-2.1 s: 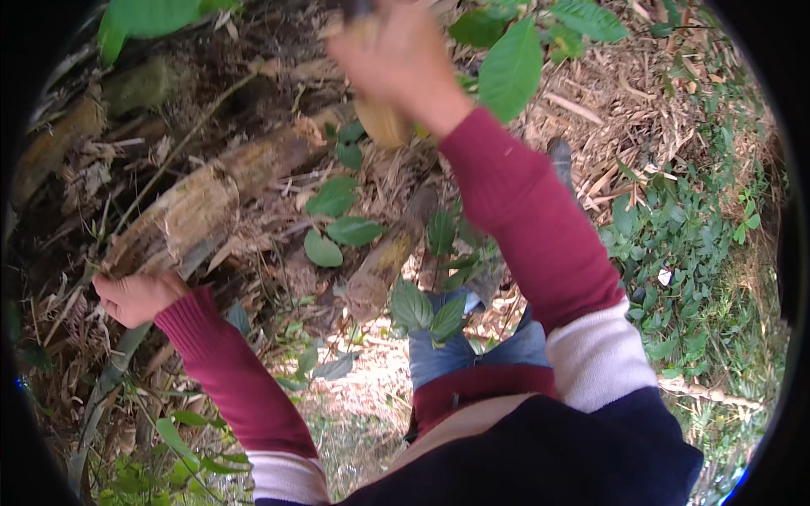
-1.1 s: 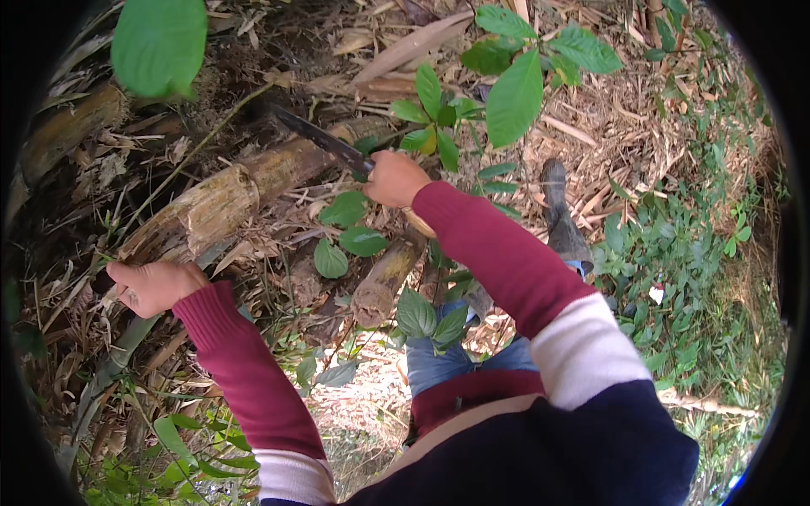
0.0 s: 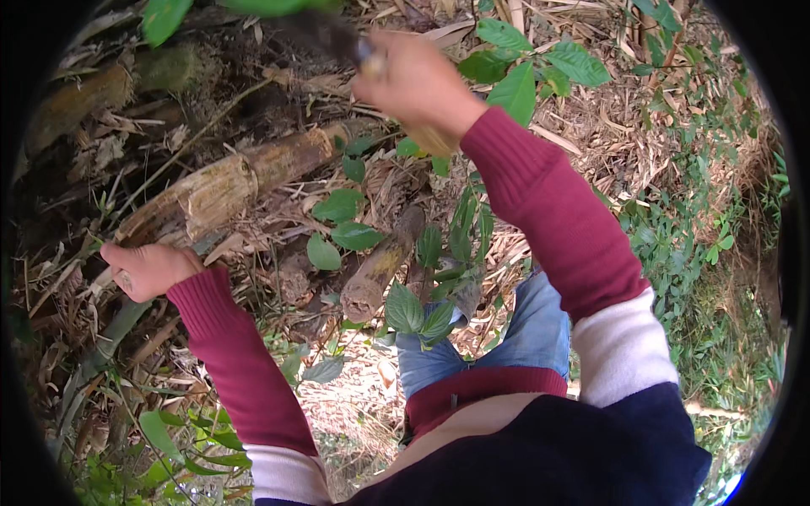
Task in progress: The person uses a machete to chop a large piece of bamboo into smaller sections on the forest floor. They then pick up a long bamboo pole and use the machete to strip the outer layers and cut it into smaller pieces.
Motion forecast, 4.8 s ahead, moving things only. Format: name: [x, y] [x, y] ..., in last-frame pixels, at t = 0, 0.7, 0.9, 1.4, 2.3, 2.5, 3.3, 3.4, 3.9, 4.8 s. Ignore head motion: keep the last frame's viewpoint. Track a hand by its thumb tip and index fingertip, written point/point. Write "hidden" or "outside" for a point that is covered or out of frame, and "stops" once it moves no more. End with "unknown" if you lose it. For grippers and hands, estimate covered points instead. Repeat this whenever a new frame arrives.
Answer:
machete with wooden handle: [354, 51] [372, 138] [465, 171] [537, 181] [544, 145] [460, 149] [415, 150] [439, 149] [350, 111] [327, 117]
left hand: [107, 245]/[122, 244] [112, 235]/[129, 201] [124, 221]/[143, 189] [114, 220]/[134, 195] [353, 225]/[334, 217] [341, 239]/[341, 235] [344, 274]/[348, 270] [342, 278]/[346, 273] [336, 279]/[337, 274] [333, 296]/[332, 284]
right hand: [366, 82]/[366, 57] [406, 177]/[405, 166] [483, 217]/[482, 205] [547, 238]/[549, 225] [600, 215]/[611, 189] [540, 184]/[543, 148] [441, 154]/[420, 131] [475, 158]/[451, 131] [395, 107]/[377, 85] [373, 106]/[358, 87]

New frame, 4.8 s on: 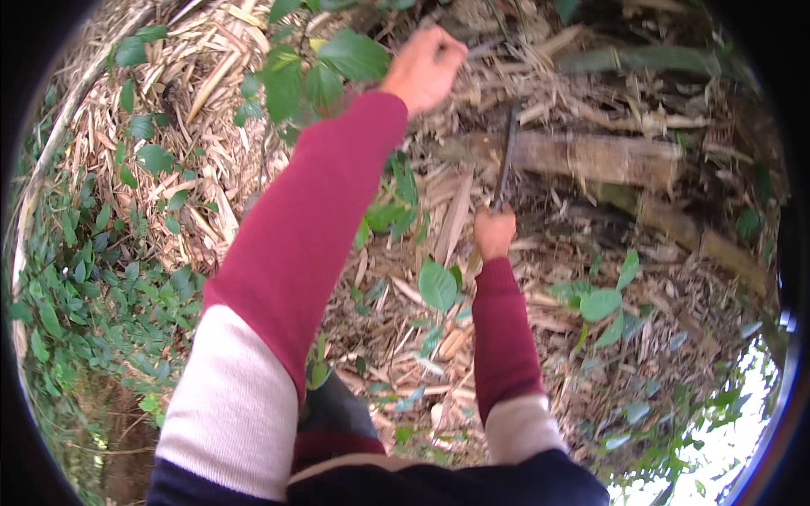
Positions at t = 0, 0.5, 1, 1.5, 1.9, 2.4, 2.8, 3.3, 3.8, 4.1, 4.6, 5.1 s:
machete with wooden handle: [502, 177] [635, 124] [655, 70] [551, 128] [503, 175] [550, 173] [627, 115] [495, 185] [507, 187] [650, 99] [518, 170] [504, 184]
left hand: [460, 49]/[455, 51] [470, 41]/[461, 51] [468, 35]/[461, 45] [457, 31]/[457, 50] [454, 28]/[457, 49] [443, 24]/[456, 46] [447, 27]/[462, 42] [451, 22]/[468, 41] [451, 24]/[460, 46] [441, 19]/[463, 40] stops
right hand: [480, 204]/[492, 206] [544, 138]/[545, 148] [601, 86]/[588, 95] [541, 157]/[537, 167] [490, 197]/[505, 196] [552, 147]/[553, 144] [607, 132]/[597, 141] [490, 203]/[491, 206] [490, 211]/[497, 211] [624, 102]/[611, 118] [512, 182]/[510, 182] [487, 204]/[500, 204]

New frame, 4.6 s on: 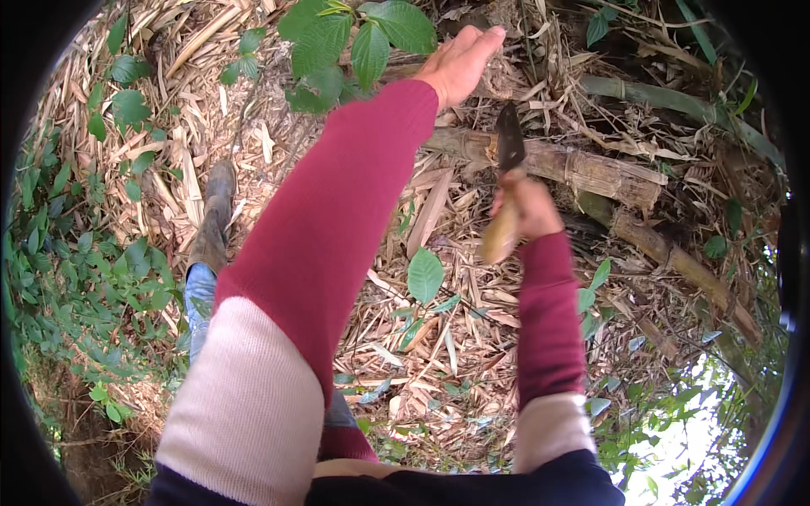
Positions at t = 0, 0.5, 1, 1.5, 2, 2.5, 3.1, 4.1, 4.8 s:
machete with wooden handle: [511, 171] [492, 182] [502, 176] [485, 180] [480, 159] [458, 195] [453, 203] [413, 371] [410, 338]
thick weathered bamboo section: [582, 170] [582, 170] [582, 170] [582, 170] [582, 170] [582, 170] [582, 170] [533, 204] [481, 182]
left hand: [497, 28]/[492, 39] [493, 23]/[492, 41] [493, 31]/[490, 45] [490, 57]/[479, 55] [470, 48]/[460, 51] [474, 51]/[466, 55] [264, 119]/[259, 98] [544, 287]/[536, 277] [524, 12]/[523, 44]
right hand: [505, 181]/[501, 181] [473, 199]/[484, 201] [480, 199]/[481, 195] [465, 204]/[475, 199] [462, 187]/[471, 185] [439, 211]/[443, 223] [449, 223]/[450, 244] [398, 382]/[387, 391] [399, 355]/[400, 366]

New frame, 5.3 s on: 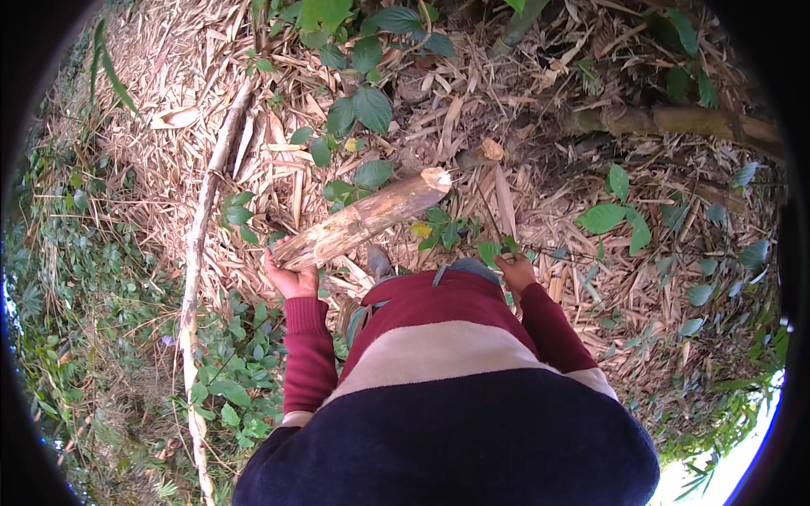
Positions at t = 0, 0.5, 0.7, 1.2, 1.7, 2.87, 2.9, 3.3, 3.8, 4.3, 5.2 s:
machete with wooden handle: [501, 240] [497, 207] [474, 205] [531, 289] hidden [403, 189] [397, 187] [357, 71] [300, 114] [254, 119] [213, 125]
thick weathered bamboo section: [361, 220] [393, 169] [390, 171] [511, 215] [511, 215] hidden hidden hidden hidden hidden hidden
left hand: [265, 248]/[276, 242] [288, 193]/[308, 175] [311, 163]/[337, 150] [515, 165]/[510, 153] [415, 182]/[414, 145] [364, 346]/[347, 342] [367, 349]/[349, 347] [324, 289]/[313, 296] [336, 352]/[330, 357] [389, 346]/[382, 356] [259, 196]/[250, 208]
right hand: [496, 259]/[505, 265] [478, 216]/[496, 211] [476, 239]/[497, 229] [514, 293]/[509, 302] [506, 220]/[510, 225] [414, 205]/[421, 203] [408, 201]/[415, 200] [370, 85]/[376, 77] [297, 118]/[311, 119] [247, 121]/[260, 117] [219, 118]/[219, 113]

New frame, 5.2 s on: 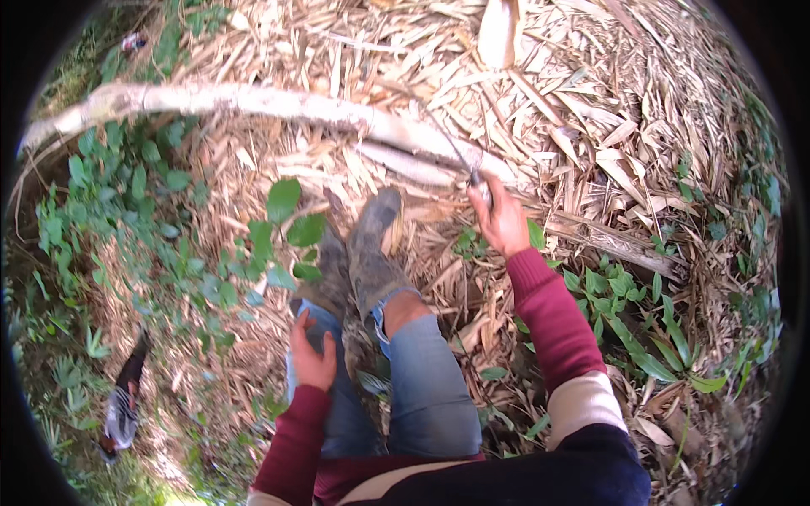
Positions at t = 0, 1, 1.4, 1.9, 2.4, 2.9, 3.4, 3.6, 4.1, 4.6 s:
machete with wooden handle: [466, 164] [491, 192] [514, 195] [512, 253] [490, 195] [433, 185] [292, 107] [376, 115] [475, 155] [422, 134]
left hand: [324, 334]/[304, 309] [358, 338]/[340, 318] [363, 332]/[343, 313] [363, 333]/[344, 314] [372, 335]/[352, 319] [375, 332]/[352, 317] [373, 331]/[347, 320] [375, 329]/[349, 317] [374, 323]/[347, 312] [376, 322]/[350, 310]
right hand: [475, 198]/[486, 181] [492, 211]/[511, 207] [517, 209]/[522, 211] [505, 255]/[512, 236] [496, 209]/[507, 189] [449, 210]/[456, 183] [305, 119]/[328, 102] [388, 129]/[403, 112] [492, 177]/[495, 153] [428, 148]/[441, 126]

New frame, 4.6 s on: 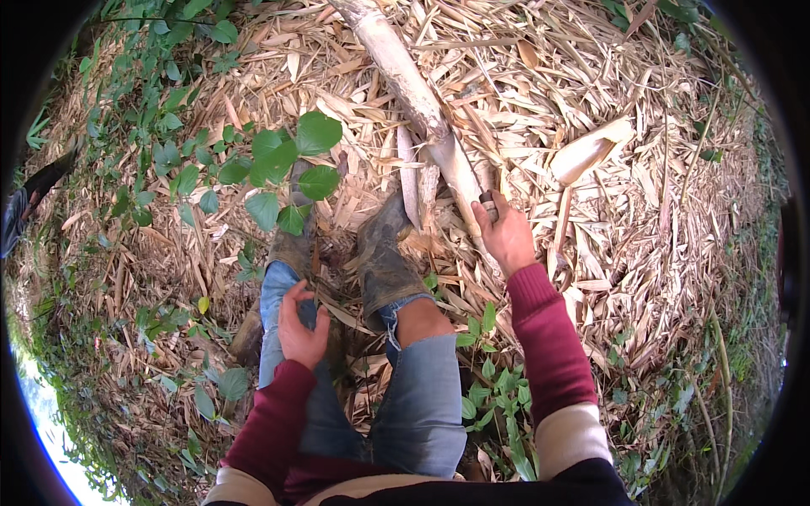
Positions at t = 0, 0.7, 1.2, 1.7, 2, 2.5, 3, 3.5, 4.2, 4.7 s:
machete with wooden handle: [478, 183] [454, 198] [459, 183] [519, 242] [259, 168] [412, 113] [492, 206] [463, 185] [459, 132] [453, 125]
left hand: [320, 311]/[302, 284] [313, 311]/[297, 284] [268, 315]/[259, 283] [244, 302]/[246, 271] [234, 302]/[232, 276] [252, 308]/[253, 294] [274, 306]/[272, 293] [280, 312]/[279, 298] [306, 312]/[303, 296] [313, 315]/[309, 300]
right hand: [478, 200]/[494, 190] [450, 221]/[456, 212] [421, 186]/[424, 183] [486, 216]/[485, 216] [284, 185]/[289, 168] [417, 161]/[434, 147] [481, 226]/[499, 224] [461, 210]/[469, 208] [491, 148]/[491, 134] [494, 130]/[486, 116]

